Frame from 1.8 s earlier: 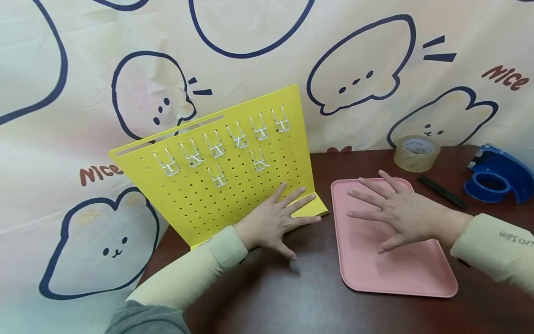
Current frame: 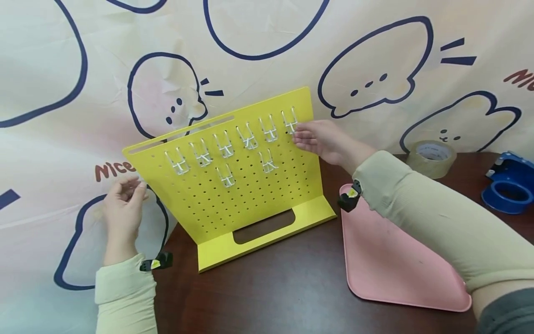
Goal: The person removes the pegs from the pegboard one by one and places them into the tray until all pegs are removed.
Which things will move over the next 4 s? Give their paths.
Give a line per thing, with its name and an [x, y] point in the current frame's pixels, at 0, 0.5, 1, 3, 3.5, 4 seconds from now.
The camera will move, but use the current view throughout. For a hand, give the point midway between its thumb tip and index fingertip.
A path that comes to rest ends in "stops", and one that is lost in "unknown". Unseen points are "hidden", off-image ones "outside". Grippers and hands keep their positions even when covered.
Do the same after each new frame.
white metal peg hook: [290, 124] [290, 123] [316, 126] hidden [354, 192] [354, 192]
left hand: [134, 178] [146, 185] stops
right hand: [290, 128] [283, 130] [309, 141] [336, 190] [289, 143] [266, 134]

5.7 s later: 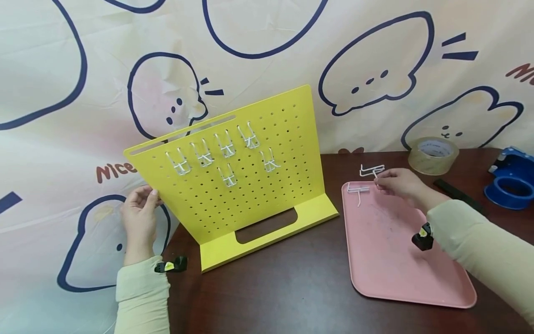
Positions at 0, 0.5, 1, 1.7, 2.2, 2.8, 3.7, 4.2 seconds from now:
white metal peg hook: [372, 172] [371, 181] [369, 187] stops
white metal peg hook: [249, 138] [249, 138] [249, 138] [249, 138] [249, 138] [249, 138] [259, 131] [305, 126]
right hand: [371, 178] [370, 189] [366, 195] [370, 193] [319, 156] [256, 142] [253, 146] [303, 142]

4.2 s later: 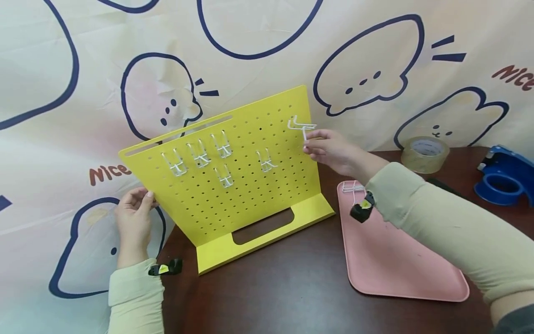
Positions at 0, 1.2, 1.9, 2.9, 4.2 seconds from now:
white metal peg hook: [301, 126] [378, 176] [375, 183] stops
right hand: [299, 142] [376, 184] [372, 193] unknown

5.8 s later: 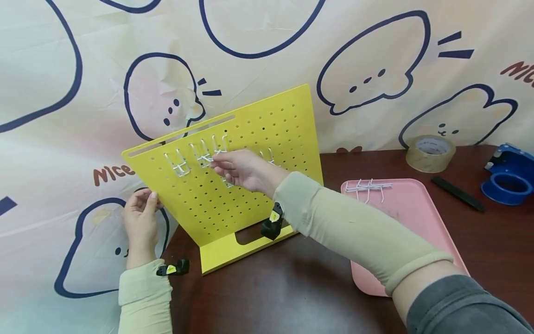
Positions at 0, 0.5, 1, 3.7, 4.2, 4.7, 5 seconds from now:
white metal peg hook: [219, 148] [225, 143] [264, 139] [390, 183] stops
right hand: [207, 158] [216, 158] [262, 157] [389, 193] [389, 194] unknown

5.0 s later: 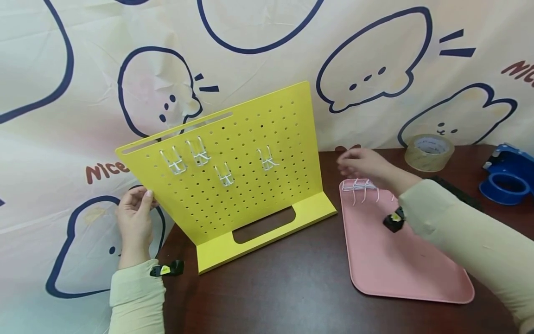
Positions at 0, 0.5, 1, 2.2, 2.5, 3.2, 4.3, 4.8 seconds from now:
white metal peg hook: [199, 155] [199, 155] [199, 155] [237, 141] [305, 127] [403, 156] [404, 179] [405, 181]
right hand: [333, 163] [245, 153] [207, 155] [242, 153] [307, 141] [401, 166] [404, 187] [403, 190]

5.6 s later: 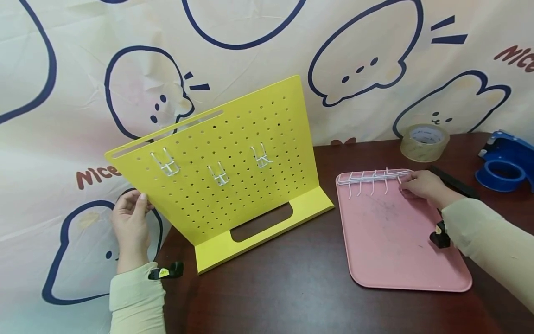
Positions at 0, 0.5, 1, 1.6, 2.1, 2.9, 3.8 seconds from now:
white metal peg hook: [261, 159] [261, 159] [261, 159] [261, 159] [262, 158] [320, 165] [355, 199]
right hand: [396, 186] [400, 173] [349, 144] [275, 163] [260, 161] [319, 178] [354, 212]

